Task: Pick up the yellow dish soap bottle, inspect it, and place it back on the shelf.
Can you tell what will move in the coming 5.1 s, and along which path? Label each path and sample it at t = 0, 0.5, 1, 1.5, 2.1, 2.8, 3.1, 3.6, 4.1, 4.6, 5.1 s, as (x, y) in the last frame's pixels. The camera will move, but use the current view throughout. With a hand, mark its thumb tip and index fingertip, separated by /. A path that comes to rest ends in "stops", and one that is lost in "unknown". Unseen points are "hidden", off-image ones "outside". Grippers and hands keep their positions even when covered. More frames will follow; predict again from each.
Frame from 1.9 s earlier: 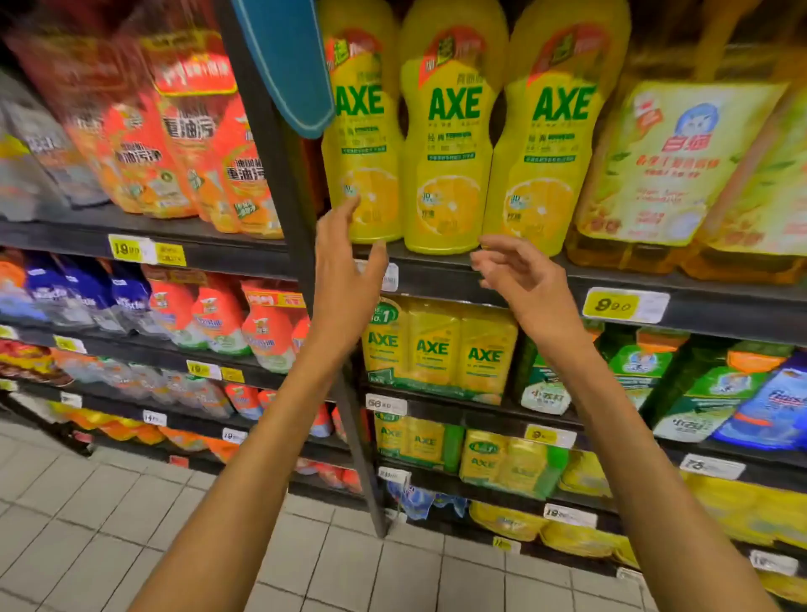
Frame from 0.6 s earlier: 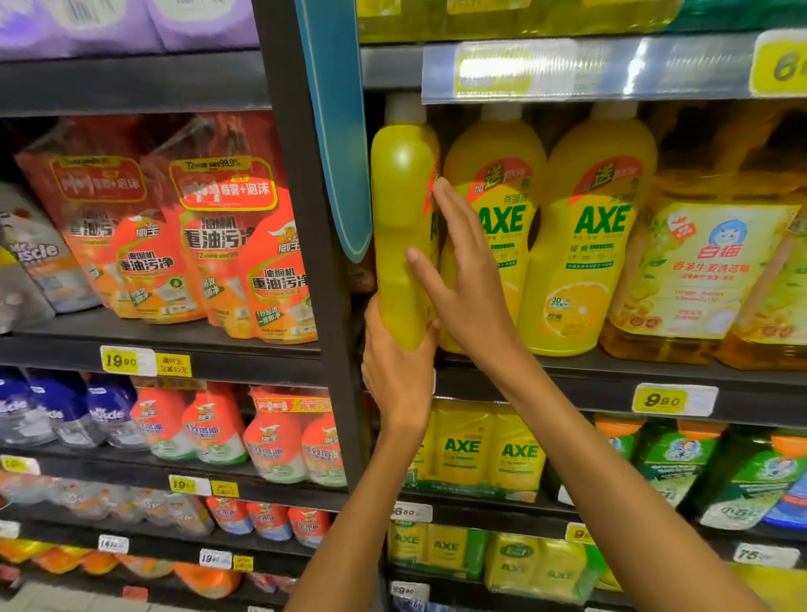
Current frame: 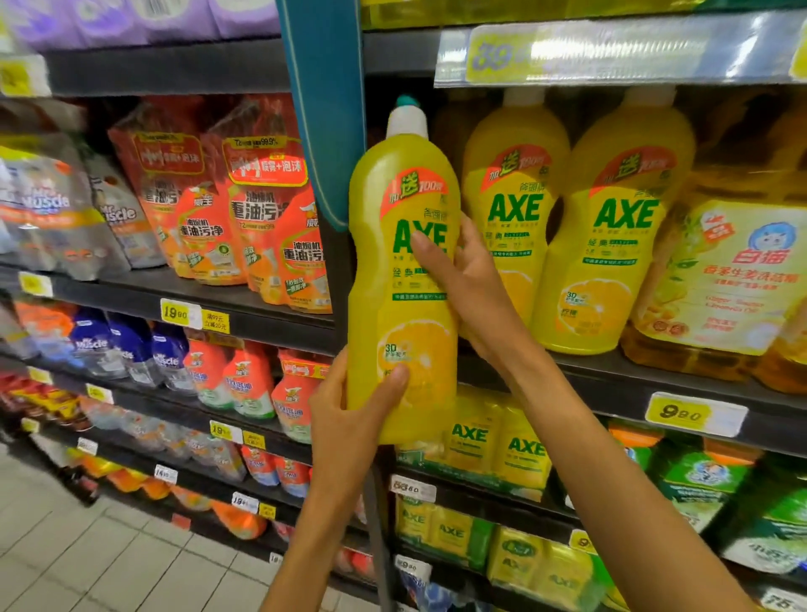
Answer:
yellow AXE dish soap bottle: (403, 278) (416, 345) (463, 346) (460, 339) (457, 347) (480, 350) (484, 361) (487, 347) (484, 351) (478, 337) (461, 350)
left hand: (411, 365)/(393, 339) (378, 388)/(420, 375) (410, 384)/(460, 385) (410, 367)/(452, 365) (427, 425)/(453, 388) (469, 416)/(458, 377) (445, 454)/(450, 410) (452, 427)/(421, 385) (427, 412)/(455, 393) (423, 422)/(450, 396) (427, 422)/(443, 390)
right hand: (408, 240)/(428, 210) (417, 277)/(420, 253) (468, 285)/(445, 246) (464, 252)/(452, 218) (468, 243)/(461, 222) (508, 234)/(479, 221) (535, 272)/(460, 224) (527, 193)/(531, 200) (519, 151)/(500, 170) (516, 138)/(492, 168) (490, 154)/(451, 159)

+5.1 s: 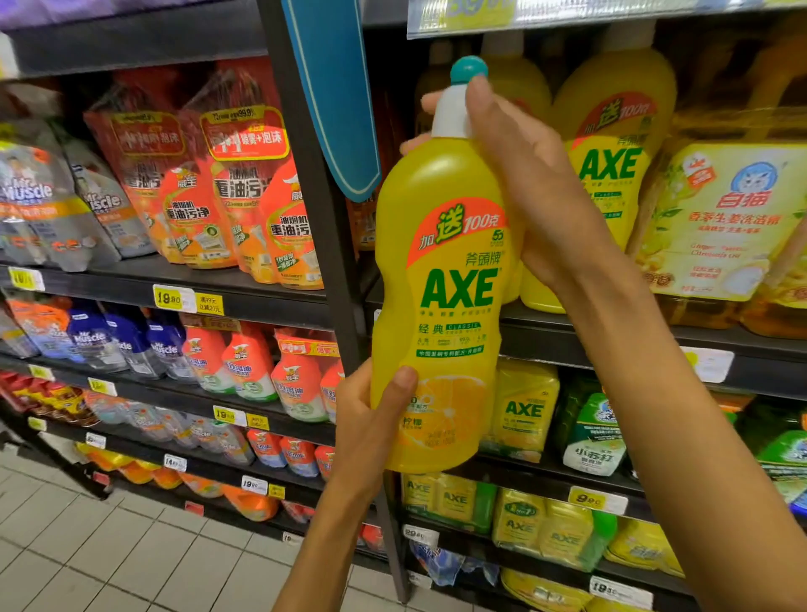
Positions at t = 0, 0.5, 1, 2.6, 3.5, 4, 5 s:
yellow AXE dish soap bottle: (444, 297) (451, 295) (481, 273) (455, 312) (439, 230) (419, 208) (403, 181)
left hand: (415, 370)/(432, 345) (449, 389)/(432, 340) (443, 367)/(407, 293) (433, 364)/(473, 344) (435, 310)/(425, 287) (403, 278)/(392, 248) (428, 249)/(366, 215)
right hand: (464, 97)/(426, 109) (469, 147)/(453, 159) (541, 265)/(486, 194) (457, 216)/(434, 230) (440, 154)/(450, 139) (413, 146)/(454, 120) (392, 164)/(456, 109)

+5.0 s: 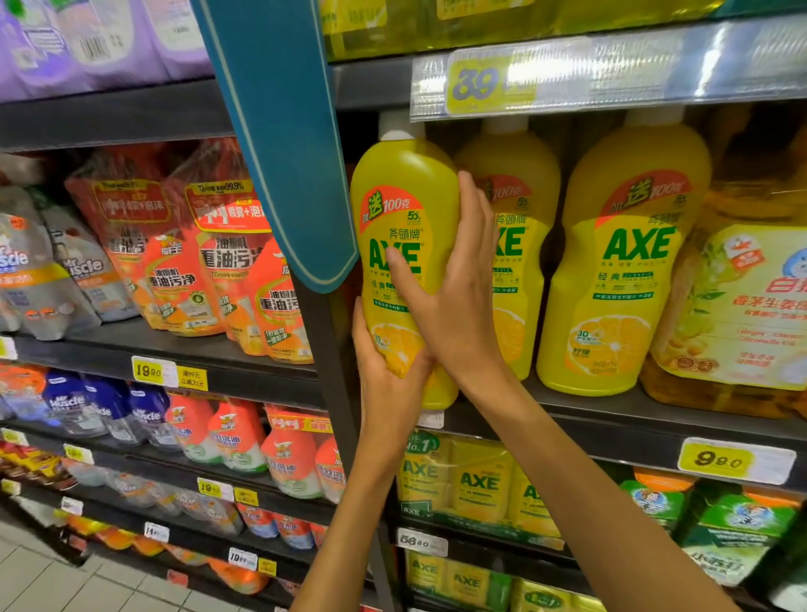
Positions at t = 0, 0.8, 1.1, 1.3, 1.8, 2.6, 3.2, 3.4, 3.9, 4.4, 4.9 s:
yellow AXE dish soap bottle: (513, 252) (513, 252) (502, 276) (501, 277) (511, 352) (585, 457) (682, 559) (654, 577) outside outside outside
left hand: (435, 333)/(365, 289) (431, 318)/(342, 295) (473, 372)/(407, 315) (468, 363)/(423, 314) (479, 416)/(478, 378) (498, 477)/(489, 424) (581, 568)/(548, 480) outside/(558, 510) (534, 582)/(574, 554) (519, 548)/(615, 604) outside/(544, 494)
right hand: (393, 244)/(464, 184) (472, 191)/(513, 187) (464, 202)/(527, 167) (461, 233)/(535, 169) (512, 255)/(566, 190) (589, 304)/(569, 259) (619, 306)/(600, 325) (588, 315)/(560, 343) (599, 347)/(575, 339) (639, 303)/(516, 360) (635, 326)/(581, 321)

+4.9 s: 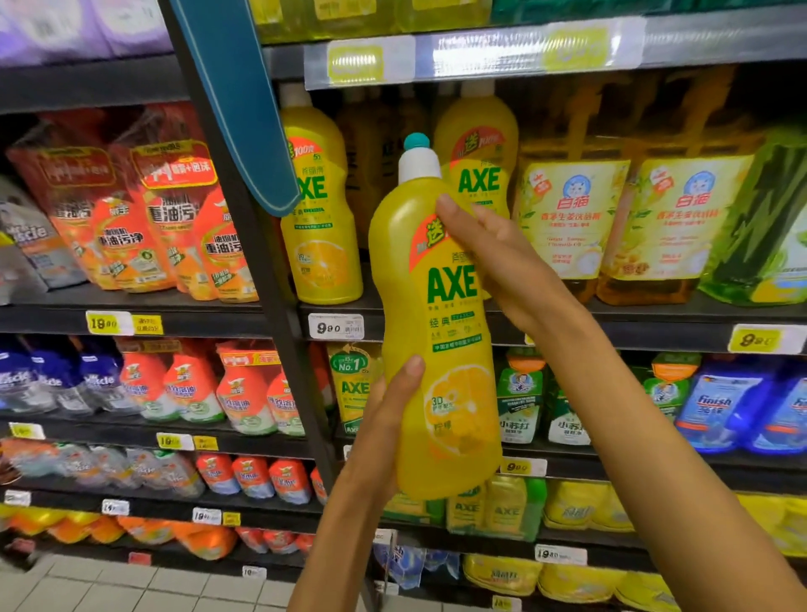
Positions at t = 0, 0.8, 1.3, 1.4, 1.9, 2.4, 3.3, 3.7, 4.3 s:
yellow AXE dish soap bottle: (435, 328) (454, 323) (456, 327) (451, 331) (438, 338) (441, 323) (460, 310) (446, 309) (457, 290)
left hand: (426, 366)/(423, 350) (455, 401)/(432, 352) (466, 368)/(472, 360) (452, 352)/(464, 351) (417, 359)/(444, 362) (444, 378)/(432, 343) (425, 331)/(458, 336) (458, 375)/(433, 321) (424, 350)/(460, 327)
right hand: (432, 202)/(421, 216) (479, 291)/(458, 234) (454, 233)/(437, 226) (447, 237)/(432, 233) (428, 256)/(410, 265) (444, 224)/(428, 205) (486, 158)/(431, 183) (447, 176)/(435, 181) (470, 167)/(441, 174)

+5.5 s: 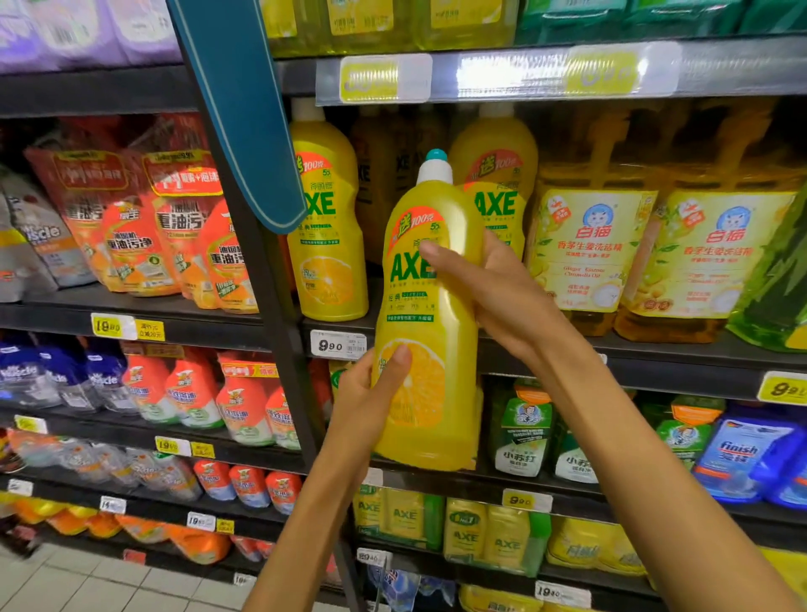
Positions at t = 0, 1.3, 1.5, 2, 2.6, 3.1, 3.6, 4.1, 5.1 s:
yellow AXE dish soap bottle: (429, 309) (398, 225) stops
yellow AXE dish soap bottle: (494, 212) (494, 212) (494, 212) (494, 212) (494, 212) (491, 224) (491, 232) (499, 277) (497, 350)
left hand: (406, 353)/(422, 347) (408, 268)/(360, 248) (410, 279)/(358, 248) (408, 306)/(349, 252) (419, 300)/(357, 256) (472, 298)/(440, 269) (472, 308)/(453, 284) (479, 341)/(480, 332) (461, 356)/(514, 383)
right hand: (418, 250)/(427, 232) (392, 225)/(426, 173) (391, 224)/(436, 163) (390, 225)/(440, 164) (479, 162)/(522, 143) (467, 157)/(527, 159) (470, 170)/(528, 134) (528, 177)/(521, 172) (526, 218)/(508, 225)

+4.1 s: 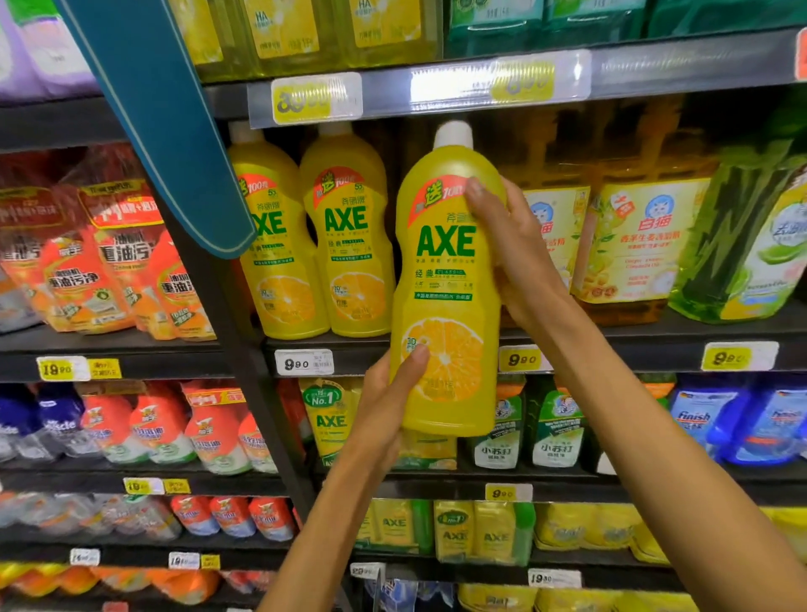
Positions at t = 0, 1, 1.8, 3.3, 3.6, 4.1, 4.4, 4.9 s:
yellow AXE dish soap bottle: (449, 284) (454, 356) (450, 361) (453, 385) (443, 392) (442, 358) (453, 351) (466, 353)
left hand: (436, 348)/(440, 338) (419, 365)/(476, 384) (399, 380)/(446, 377) (402, 380)/(457, 388) (387, 387)/(442, 389) (442, 424)/(439, 389) (454, 451)/(422, 375) (432, 454)/(442, 405)
right hand: (466, 186)/(463, 180) (466, 226)/(455, 232) (464, 223)/(444, 229) (448, 277)/(452, 287) (440, 295)/(440, 307) (457, 217)/(431, 235) (491, 297)/(447, 241) (571, 242)/(452, 216)

